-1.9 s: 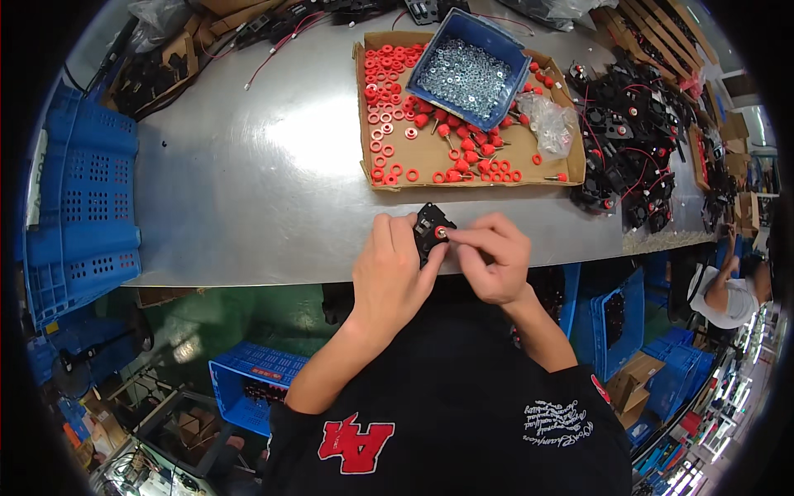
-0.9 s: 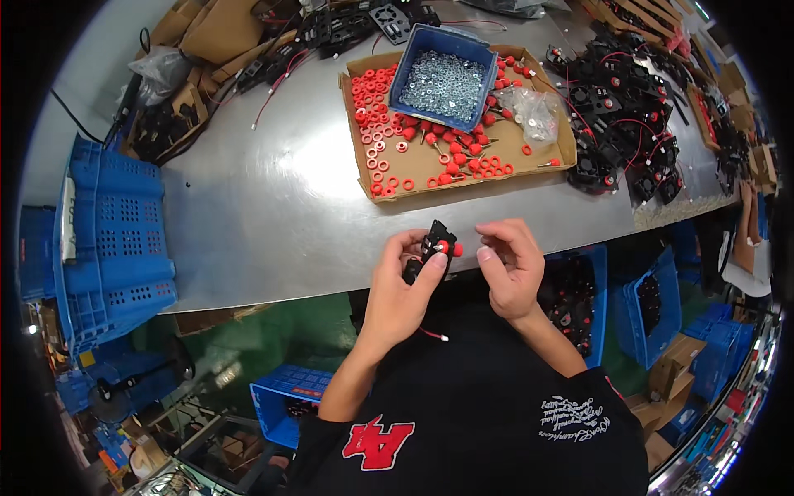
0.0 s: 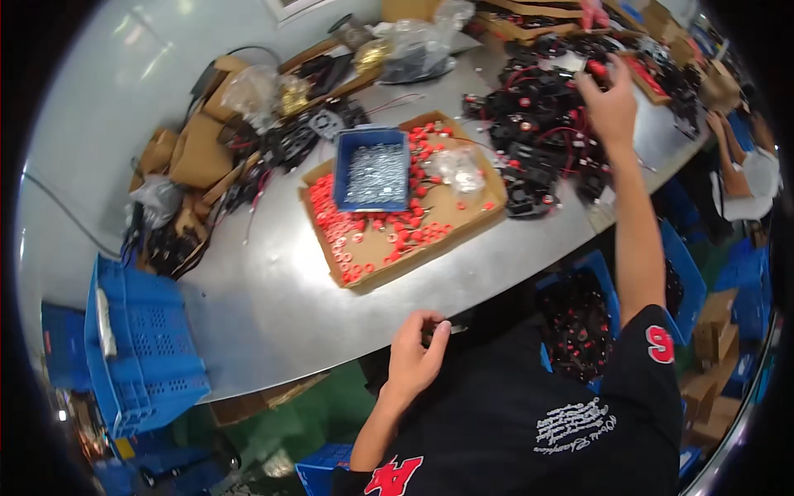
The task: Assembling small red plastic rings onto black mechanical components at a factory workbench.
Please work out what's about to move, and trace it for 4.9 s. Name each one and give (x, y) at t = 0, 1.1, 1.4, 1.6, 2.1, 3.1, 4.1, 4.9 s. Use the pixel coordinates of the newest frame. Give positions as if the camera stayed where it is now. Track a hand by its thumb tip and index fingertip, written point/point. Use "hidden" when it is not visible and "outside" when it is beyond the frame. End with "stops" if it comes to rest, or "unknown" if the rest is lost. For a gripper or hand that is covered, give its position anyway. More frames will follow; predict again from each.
black fan assembly with red knob: (595, 74) (563, 82) stops
black fan assembly with red wire: hidden hidden hidden hidden (263, 168) (220, 240) (243, 215) (216, 233)
black fan assembly with red wire: (328, 125) (338, 143) (328, 154) (324, 166) (300, 196) (297, 255) (270, 253) (270, 253)
bunch of black fan assemblies: (275, 155) (275, 155) (275, 155) (249, 178) (243, 215) (223, 279) (231, 275) (231, 275)
left hand: (444, 324)/(439, 320) (337, 144)/(332, 121) (328, 159)/(317, 141) (326, 164)/(303, 157) (293, 187)/(273, 173) (265, 241)/(237, 223) (241, 207)/(256, 212) (239, 222)/(220, 235)
right hand: (577, 77)/(605, 58) (489, 274)/(501, 242) (485, 271)/(494, 241) (484, 273)/(491, 244) (456, 269)/(448, 253) (459, 250)/(456, 239) (440, 248)/(435, 233) (434, 235)/(432, 227)

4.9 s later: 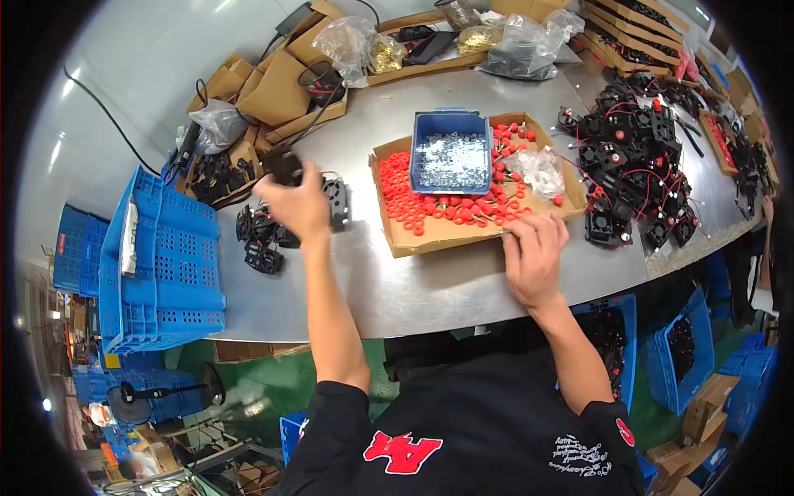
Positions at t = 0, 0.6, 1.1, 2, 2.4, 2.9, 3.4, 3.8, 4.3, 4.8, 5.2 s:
black fan assembly with red wire: (283, 167) (417, 313) (460, 302) (401, 338) (439, 346) (408, 349) (398, 347) (393, 351) (411, 348) (427, 342) (434, 332)
red knob with metal shaft: (558, 200) (558, 200) (558, 200) (531, 211) (448, 304) (408, 320) (396, 316) (394, 315) (411, 313) (425, 313) (457, 290)
left hand: (312, 162)/(287, 171) (384, 315)/(424, 287) (452, 322)/(423, 298) (421, 342)/(410, 311) (433, 302)/(459, 308) (404, 317)/(423, 313) (391, 318)/(417, 309) (387, 318)/(411, 308) (406, 310)/(425, 308) (416, 307)/(437, 309) (421, 293)/(448, 301)
right hand: (512, 233)/(514, 225) (476, 314)/(480, 274) (481, 316)/(481, 289) (527, 209)/(540, 204) (461, 306)/(457, 293) (421, 223)/(420, 216) (406, 160)/(408, 159) (404, 161)/(405, 158) (431, 305)/(422, 295) (440, 313)/(430, 308) (466, 295)/(456, 282)

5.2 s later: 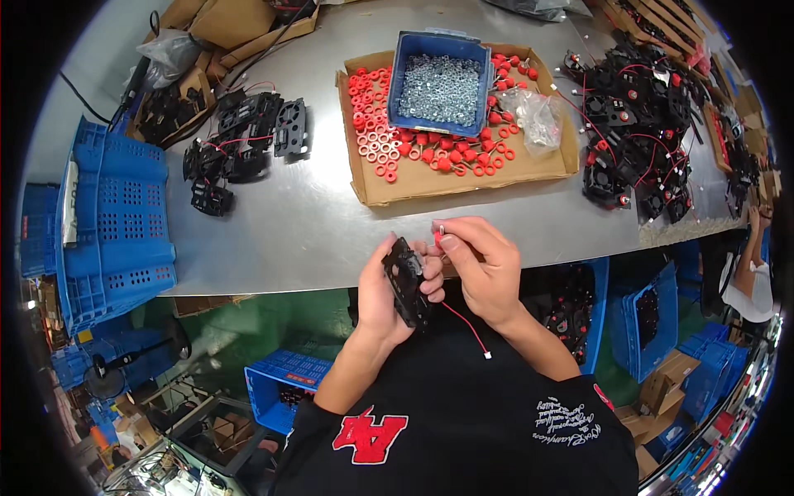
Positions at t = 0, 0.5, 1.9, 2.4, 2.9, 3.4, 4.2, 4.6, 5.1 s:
black fan assembly with red wire: (407, 284) (427, 277) (441, 239) (441, 237) (447, 237) (447, 235) (438, 237) (442, 237) (444, 235)
red knob with metal shaft: (439, 237) (439, 255) (448, 236) (448, 237) (458, 238) hidden hidden hidden hidden
red plastic ring: hidden hidden (477, 171) (477, 171) (469, 205) (460, 239) stops
left hand: (392, 236)/(425, 247) (422, 278)/(423, 238) (455, 255)/(426, 232) (449, 255)/(423, 225) (454, 256)/(427, 236) (456, 256)/(431, 240) (447, 252)/(416, 239) stops
right hand: (448, 242)/(437, 226) (447, 267)/(443, 242) (463, 246)/(478, 198) (485, 194)/(487, 180) (464, 167)/(480, 167) (470, 245)/(469, 230) (467, 225)/(465, 215) (540, 88)/(549, 84) (543, 117)/(546, 113)

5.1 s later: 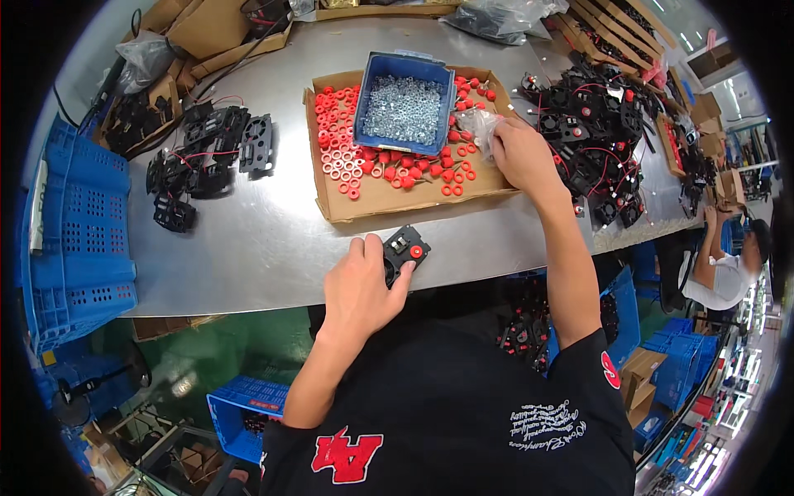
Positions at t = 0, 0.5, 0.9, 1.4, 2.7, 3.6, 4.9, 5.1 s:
right hand: (497, 136)/(499, 133) (429, 247)/(426, 246) (432, 238)/(427, 230) (413, 118)/(412, 119) (407, 104)/(409, 103) (393, 112)/(396, 112) (431, 257)/(427, 250) (432, 255)/(424, 246)

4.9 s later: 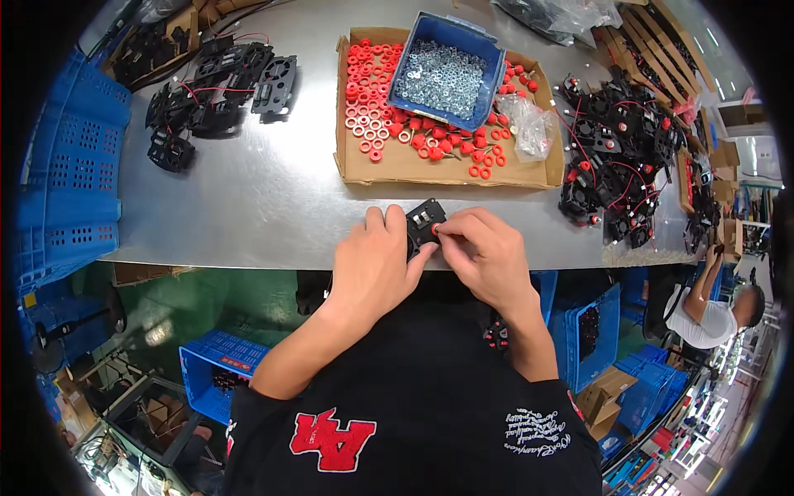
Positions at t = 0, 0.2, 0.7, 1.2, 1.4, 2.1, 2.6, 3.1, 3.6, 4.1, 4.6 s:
black fan assembly with red wire: (423, 224) (421, 224) (421, 224) (422, 224) (420, 224) (417, 224) (417, 254) (489, 247) (652, 126) (638, 125) (638, 125)
black fan assembly with red wire: (275, 86) (275, 86) (275, 86) (275, 86) (275, 86) (275, 86) (275, 86) (275, 86) (275, 86) (271, 90) (219, 140)
red knob with metal shaft: hidden hidden hidden hidden hidden hidden (436, 242) (511, 234) (642, 108) (629, 105) (629, 105)
red plastic ring: (435, 229) (436, 229) (436, 228) (435, 228) (434, 228) (429, 227) (418, 236) (500, 225) hidden hidden hidden
small silver nut: (435, 227) (434, 224) (437, 227) (435, 227) (435, 226) (429, 225) (414, 235) hidden hidden hidden hidden
left hand: (427, 248)/(393, 230) (427, 247)/(393, 230) (426, 248)/(392, 230) (427, 246)/(390, 228) (427, 246)/(390, 227) (423, 244)/(386, 226) (418, 254)/(423, 250) (450, 279)/(441, 245) (446, 329)/(457, 297) (287, 107)/(258, 89) (214, 159)/(244, 140)
right hand: (447, 236)/(445, 227) (448, 234)/(442, 223) (446, 237)/(450, 221) (462, 241)/(455, 228) (456, 241)/(452, 230) (453, 257)/(457, 251) (446, 283)/(481, 222) (493, 258)/(518, 198) (644, 130)/(682, 131) (527, 216)/(556, 198) (495, 240)/(507, 220)

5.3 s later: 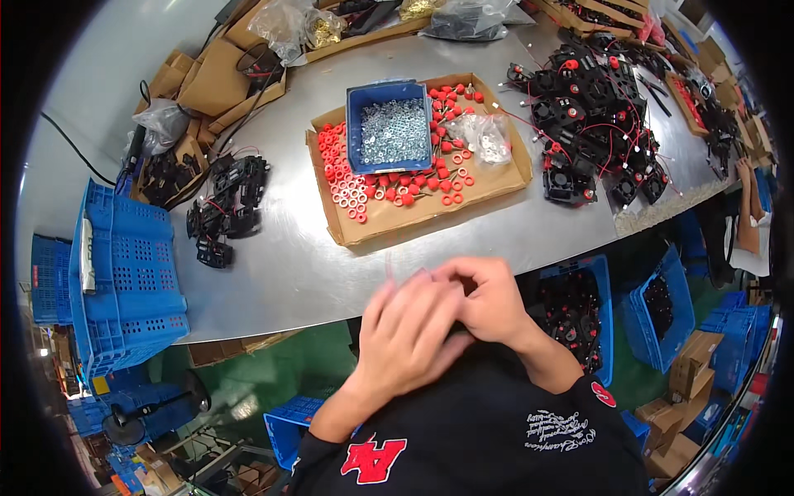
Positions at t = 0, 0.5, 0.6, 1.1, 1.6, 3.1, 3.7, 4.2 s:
black fan assembly with red wire: (457, 298) (382, 322) (385, 323) (392, 319) (391, 328) (374, 322) (376, 319) (355, 352)
red knob with metal shaft: hidden hidden hidden (477, 198) (475, 187) (374, 293) (375, 292) (357, 329)
small red plastic spacer ring: hidden hidden hidden hidden hidden (379, 214) (259, 307) (259, 307)
left hand: (458, 328)/(445, 289) (358, 288)/(383, 276) (351, 284)/(391, 279) (376, 281)/(412, 278) (373, 284)/(416, 292) (361, 288)/(389, 288) (362, 287)/(390, 287) (346, 324)/(369, 323)
right hand: (434, 283)/(434, 274) (446, 182)/(459, 173) (451, 181)/(462, 171) (459, 180)/(469, 174) (475, 184)/(484, 175) (384, 218)/(375, 205) (373, 209)/(375, 201) (295, 280)/(284, 266)

